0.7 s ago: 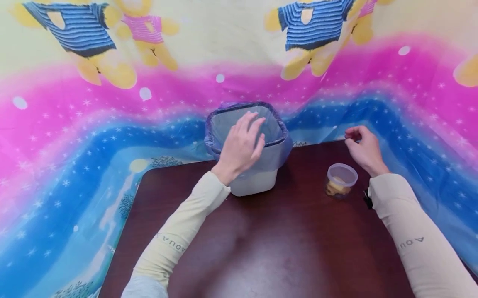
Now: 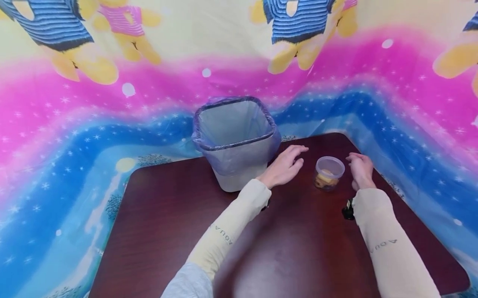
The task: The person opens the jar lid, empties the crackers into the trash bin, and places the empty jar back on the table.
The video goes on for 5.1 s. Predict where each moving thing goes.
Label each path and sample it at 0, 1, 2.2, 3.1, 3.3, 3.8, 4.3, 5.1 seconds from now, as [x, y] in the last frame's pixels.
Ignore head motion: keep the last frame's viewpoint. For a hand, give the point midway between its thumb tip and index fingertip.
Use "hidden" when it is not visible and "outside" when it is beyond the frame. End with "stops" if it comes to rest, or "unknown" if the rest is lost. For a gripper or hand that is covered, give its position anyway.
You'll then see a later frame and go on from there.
clear plastic cracker jar with lid: [328, 174] [328, 173] [329, 173] [327, 176] [327, 176] [323, 178] [316, 180] [304, 184]
left hand: [308, 153] [315, 164] [324, 167] [322, 172] [321, 170] [318, 170] [312, 174] [300, 177]
right hand: [353, 155] [342, 166] [341, 166] [339, 167] [340, 166] [335, 166] [328, 169] [318, 171]

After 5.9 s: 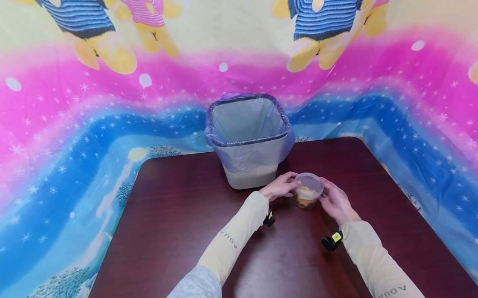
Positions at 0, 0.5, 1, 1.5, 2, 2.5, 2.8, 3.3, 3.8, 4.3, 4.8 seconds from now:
clear plastic cracker jar with lid: [307, 190] [303, 191] [297, 194] [290, 197] [284, 200] [277, 201] [273, 202] [263, 204] [257, 206] stops
left hand: [304, 180] [301, 182] [295, 185] [291, 195] [284, 200] [277, 202] [273, 202] [263, 204] [256, 206] stops
right hand: [323, 178] [321, 181] [312, 185] [306, 188] [299, 194] [293, 198] [288, 199] [277, 202] [268, 205] [264, 208] [263, 208]

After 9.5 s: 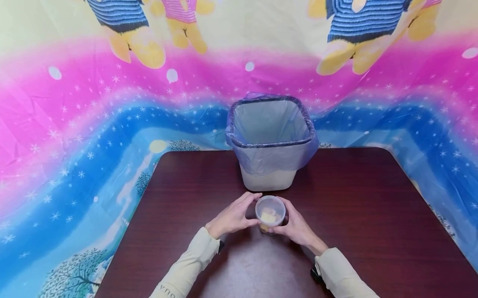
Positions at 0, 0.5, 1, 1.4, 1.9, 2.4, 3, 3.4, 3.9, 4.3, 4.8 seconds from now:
left hand: [264, 209] [271, 211] [281, 211] [283, 212] [282, 212] [277, 213] [269, 213] [263, 209] [263, 208] [265, 208] [275, 212]

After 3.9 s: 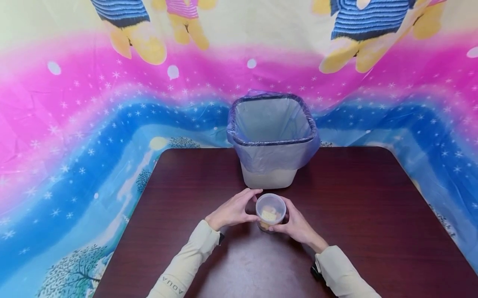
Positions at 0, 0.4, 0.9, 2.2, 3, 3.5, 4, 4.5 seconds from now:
left hand: [263, 206] [266, 207] [276, 210] [283, 211] [278, 212] [271, 212] [264, 209] [264, 207]

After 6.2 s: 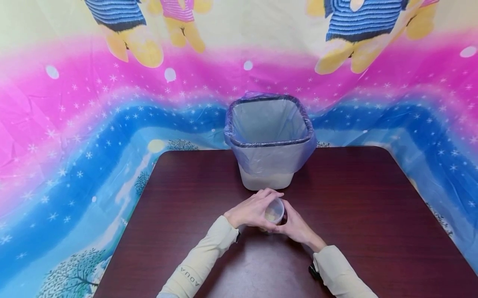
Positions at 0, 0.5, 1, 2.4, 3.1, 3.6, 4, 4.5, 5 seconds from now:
left hand: [284, 213] [282, 213] [278, 212] [262, 207] [265, 208] [276, 211] [284, 211] stops

